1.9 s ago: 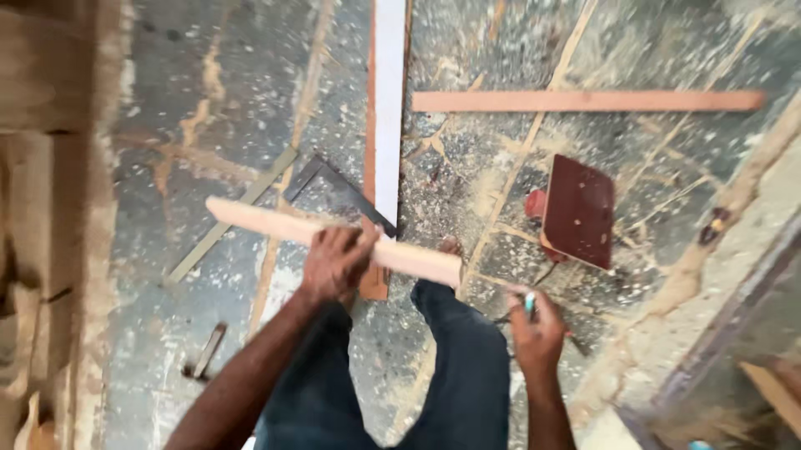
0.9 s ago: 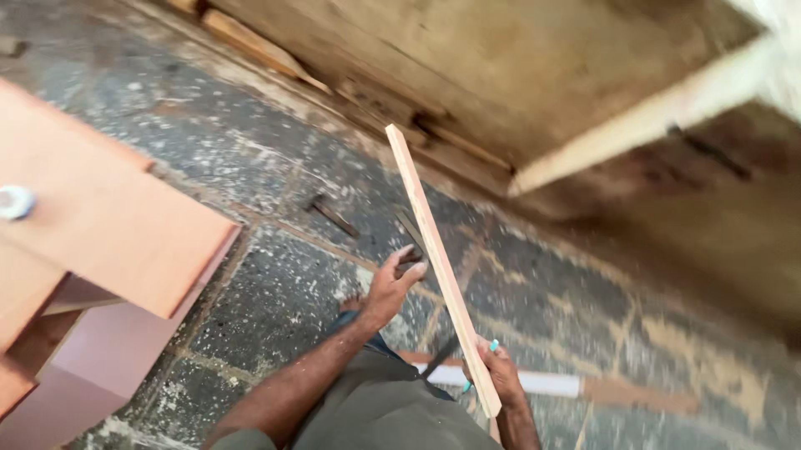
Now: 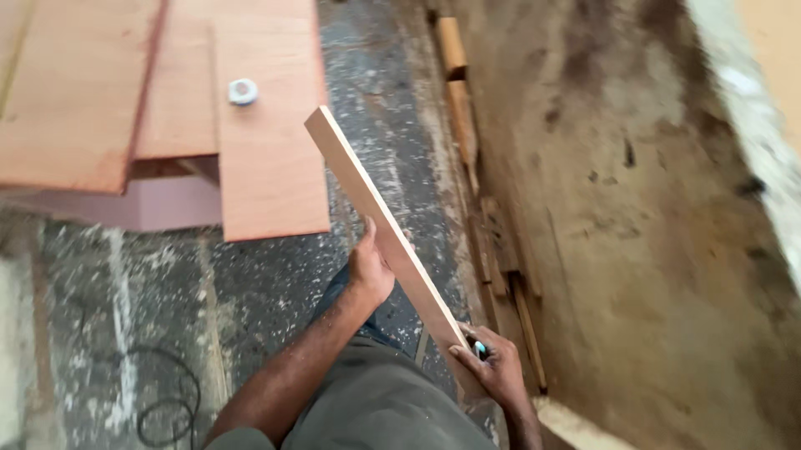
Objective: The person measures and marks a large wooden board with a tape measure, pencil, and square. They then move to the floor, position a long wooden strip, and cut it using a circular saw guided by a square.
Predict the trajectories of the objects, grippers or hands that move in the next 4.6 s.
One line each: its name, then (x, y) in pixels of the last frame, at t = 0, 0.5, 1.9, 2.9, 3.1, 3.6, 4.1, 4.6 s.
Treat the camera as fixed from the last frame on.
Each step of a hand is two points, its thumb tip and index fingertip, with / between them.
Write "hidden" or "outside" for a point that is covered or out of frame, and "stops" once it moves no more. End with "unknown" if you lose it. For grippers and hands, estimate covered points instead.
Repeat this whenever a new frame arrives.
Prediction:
narrow plywood strip: (396, 250) (329, 115) (261, 96) (219, 125) (221, 123) (225, 130) (223, 132) (225, 123)
teal pencil: (479, 349) (485, 148) outside outside outside outside stops
left hand: (365, 220)/(391, 221) (295, 99)/(315, 94) (243, 191)/(243, 222) (237, 233)/(231, 242) (237, 230)/(233, 241) (247, 241)/(248, 247) (243, 239)/(241, 247) (249, 245)/(256, 245)
right hand: (455, 349)/(461, 326) (463, 146)/(469, 139) outside (209, 10)/(203, 12) (209, 8)/(204, 11) (224, 13)/(224, 14) stops

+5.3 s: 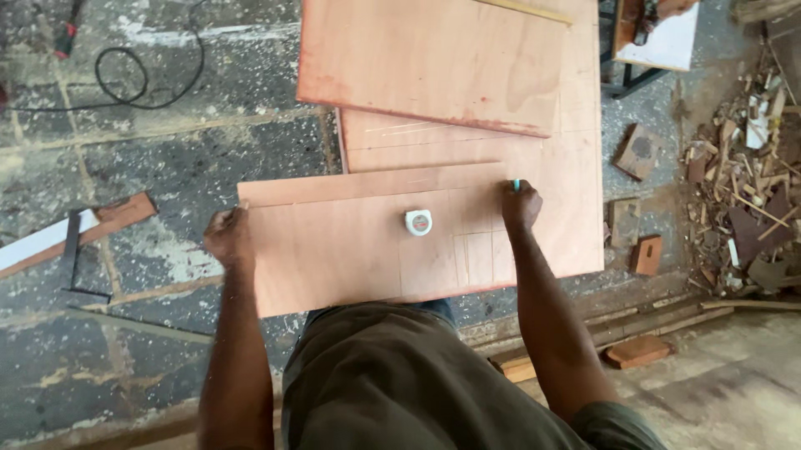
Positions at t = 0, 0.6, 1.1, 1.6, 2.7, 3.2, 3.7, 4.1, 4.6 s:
teal pencil: (516, 186) (511, 178) (511, 174) (511, 171) (508, 188) (512, 189) (515, 171) (513, 177) (521, 189)
left hand: (242, 205)/(241, 215) (247, 208)/(233, 181) (250, 209)/(239, 184) (250, 208)/(241, 183) (249, 212)/(236, 197) (254, 211)/(245, 198) (257, 194)/(253, 190) (257, 204)/(247, 199) (248, 205)/(247, 213)
right hand: (508, 181)/(512, 190) (500, 187)/(501, 160) (496, 185)/(500, 162) (497, 186)/(500, 163) (503, 186)/(516, 169) (502, 187)/(516, 173) (503, 171)/(507, 160) (500, 181)/(510, 163) (506, 182)/(510, 184)

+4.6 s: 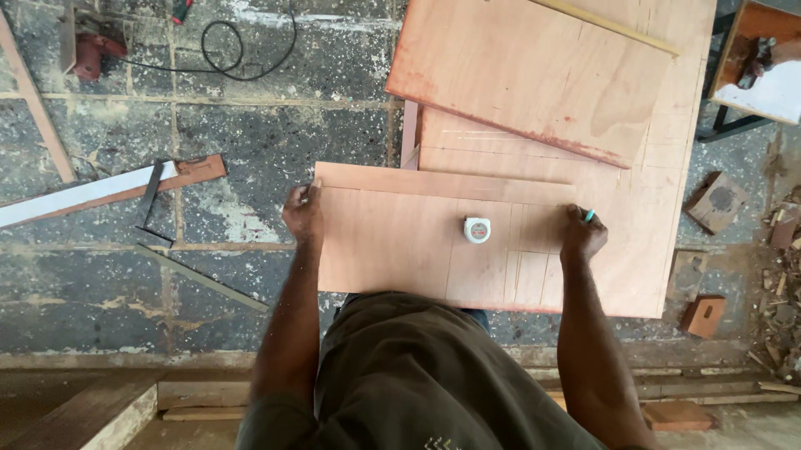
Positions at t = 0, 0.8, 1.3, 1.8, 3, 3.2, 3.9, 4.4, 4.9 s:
teal pencil: (588, 216) (582, 216) (598, 227) (590, 258) stops
white tape measure: (477, 230) (477, 230) (477, 230) (477, 230) (612, 243) (615, 255) stops
left hand: (317, 183)/(315, 190) (313, 184)/(311, 193) (323, 182)/(306, 177) (433, 212)/(428, 167) (385, 195)/(367, 168) (319, 194)/(304, 182) (320, 196)/(313, 184) (324, 194)/(316, 184) (327, 195)/(318, 186)
right hand: (572, 206)/(575, 209) (574, 210)/(573, 214) (582, 220)/(592, 219) (524, 224)/(539, 207) (603, 237)/(613, 222) (576, 234)/(588, 216) (571, 216)/(583, 201) (568, 212)/(582, 199) (565, 220)/(587, 197)

